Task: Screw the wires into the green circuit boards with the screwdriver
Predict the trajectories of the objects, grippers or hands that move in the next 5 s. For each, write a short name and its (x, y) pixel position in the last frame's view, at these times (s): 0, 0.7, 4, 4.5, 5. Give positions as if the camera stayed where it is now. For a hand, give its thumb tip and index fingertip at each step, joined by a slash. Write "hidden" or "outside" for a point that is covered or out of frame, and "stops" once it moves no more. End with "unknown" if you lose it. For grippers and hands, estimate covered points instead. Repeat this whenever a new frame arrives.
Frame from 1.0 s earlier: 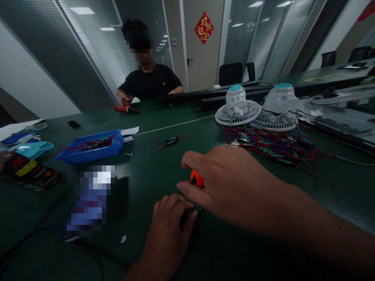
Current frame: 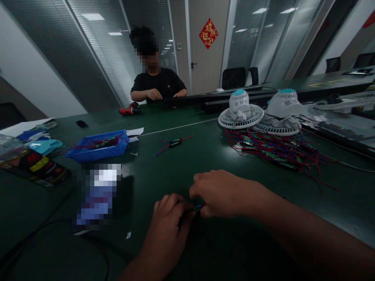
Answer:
orange and black screwdriver: (202, 187) (195, 199) hidden hidden hidden
green circuit board with wires: (197, 208) (197, 206) (171, 144) stops
right hand: (206, 213)/(198, 202) (206, 217)/(201, 206) (224, 127)/(225, 122) (237, 141)/(237, 136) (238, 141)/(238, 135)

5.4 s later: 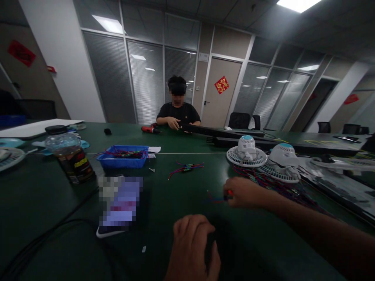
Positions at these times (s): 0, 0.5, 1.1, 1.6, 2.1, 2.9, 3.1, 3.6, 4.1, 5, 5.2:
orange and black screwdriver: (229, 194) (234, 195) (217, 203) (216, 203) (216, 203) (223, 200) (223, 198) (222, 196) (223, 200) stops
green circuit board with wires: (226, 197) (211, 234) (211, 233) (209, 231) stops
left hand: (208, 243)/(215, 231) (199, 240)/(205, 237) (201, 237)/(207, 236) (201, 234)/(204, 234) (201, 236)/(204, 234) (202, 235)/(208, 234) (202, 236)/(209, 236) (201, 235)/(208, 237) (202, 235)/(207, 233) stops
right hand: (227, 202)/(226, 196) (221, 171)/(213, 173) (211, 183)/(206, 190) (211, 181)/(207, 189) (210, 182)/(206, 190) (218, 181)/(218, 196) (217, 180)/(218, 196) (213, 178)/(217, 201) (210, 187)/(216, 192) (210, 192)/(218, 200) (208, 191)/(218, 201)

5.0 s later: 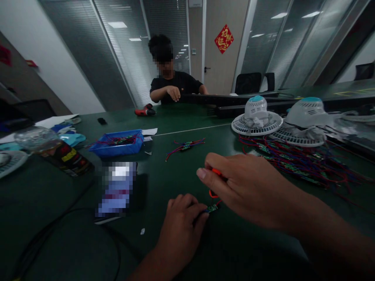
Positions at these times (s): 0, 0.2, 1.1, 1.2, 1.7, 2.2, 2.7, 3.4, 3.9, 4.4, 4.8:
right hand: (200, 172)/(213, 179) (197, 172)/(214, 180) (210, 175)/(212, 179) (209, 175)/(214, 181) (208, 172)/(208, 171) (201, 173)/(209, 175) (207, 174)/(207, 170) (196, 173)/(212, 181) (208, 175)/(208, 172) (197, 174)/(214, 181) (206, 175)/(208, 175)

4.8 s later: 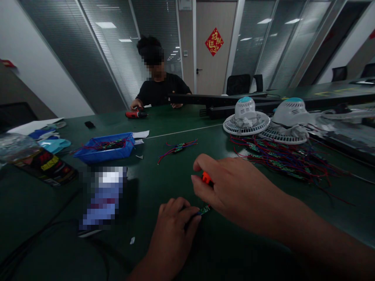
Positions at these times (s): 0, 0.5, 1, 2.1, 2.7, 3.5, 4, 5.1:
right hand: (196, 177)/(198, 177) (184, 178)/(202, 184) (198, 177)/(199, 174) (198, 181)/(196, 173) (195, 175)/(202, 180) (188, 178)/(203, 185) (198, 179)/(195, 171) (202, 178)/(202, 182)

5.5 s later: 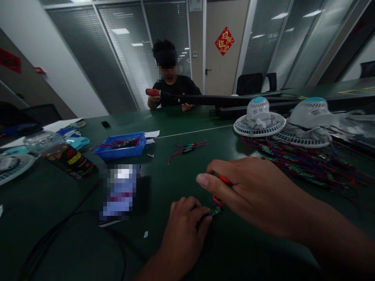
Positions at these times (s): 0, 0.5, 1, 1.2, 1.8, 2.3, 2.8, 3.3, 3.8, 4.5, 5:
orange and black screwdriver: (221, 187) (223, 183) (222, 185) (223, 187) (224, 182) (223, 180) (222, 181) (222, 178) (221, 185) (221, 178) (220, 184)
right hand: (203, 177)/(218, 188) (216, 177)/(219, 184) (205, 179)/(220, 189) (207, 177)/(222, 188) (219, 179)/(217, 181) (209, 176)/(220, 182) (212, 177)/(216, 179) (216, 180)/(210, 173) (204, 176)/(212, 182) (214, 177)/(212, 171) (204, 176)/(212, 180)

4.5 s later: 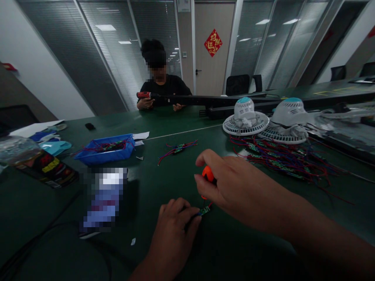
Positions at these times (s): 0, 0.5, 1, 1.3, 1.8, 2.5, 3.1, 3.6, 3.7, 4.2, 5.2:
right hand: (200, 178)/(199, 172) (190, 177)/(198, 180) (200, 177)/(196, 170) (188, 178)/(201, 180) (201, 176)/(200, 173) (198, 175)/(196, 169) (186, 176)/(203, 180) (202, 175)/(196, 168) (200, 174)/(197, 169) (201, 174)/(198, 164) (193, 184)/(196, 174)

